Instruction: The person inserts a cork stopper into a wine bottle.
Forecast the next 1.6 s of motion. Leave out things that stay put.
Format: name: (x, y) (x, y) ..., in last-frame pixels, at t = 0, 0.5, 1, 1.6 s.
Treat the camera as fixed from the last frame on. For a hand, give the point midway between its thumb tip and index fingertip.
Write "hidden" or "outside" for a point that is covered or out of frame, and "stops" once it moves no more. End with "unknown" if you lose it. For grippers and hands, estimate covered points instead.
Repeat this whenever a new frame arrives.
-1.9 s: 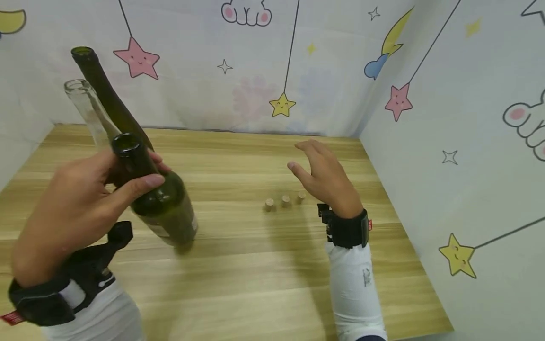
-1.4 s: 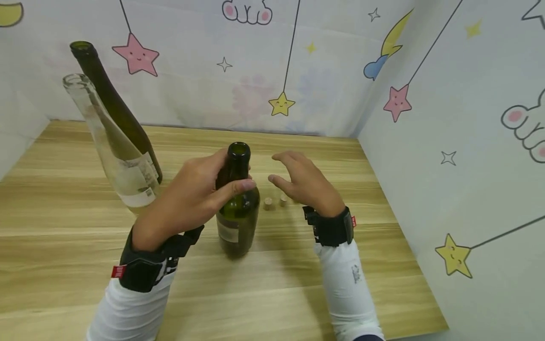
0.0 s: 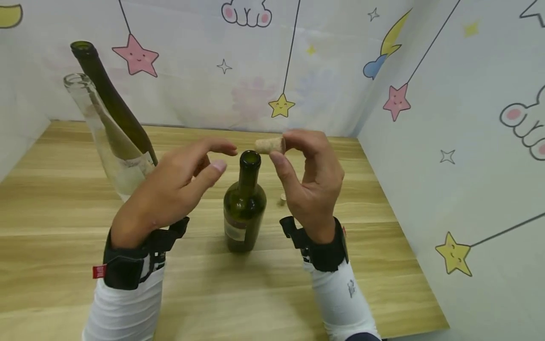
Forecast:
cork stopper: (270, 145) (251, 154) stops
left hand: (228, 157) (250, 192) (252, 197) (253, 199)
right hand: (271, 144) (253, 151) (236, 146) (241, 145)

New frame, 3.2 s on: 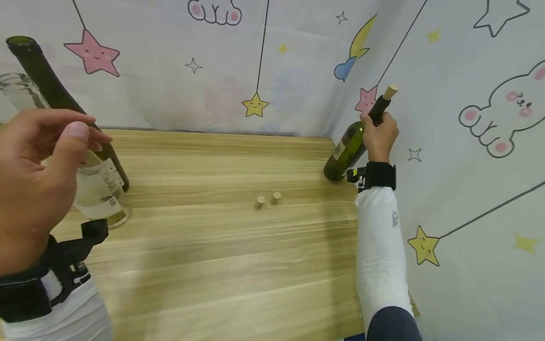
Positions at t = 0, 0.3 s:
left hand: (89, 120) (70, 114)

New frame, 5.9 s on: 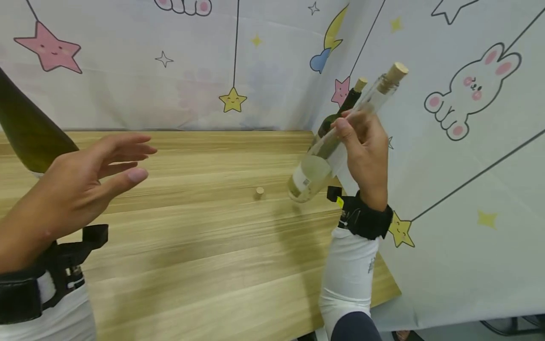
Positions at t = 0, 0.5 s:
clear glass bottle: (292, 171) (342, 154)
cork stopper: (314, 111) (382, 98)

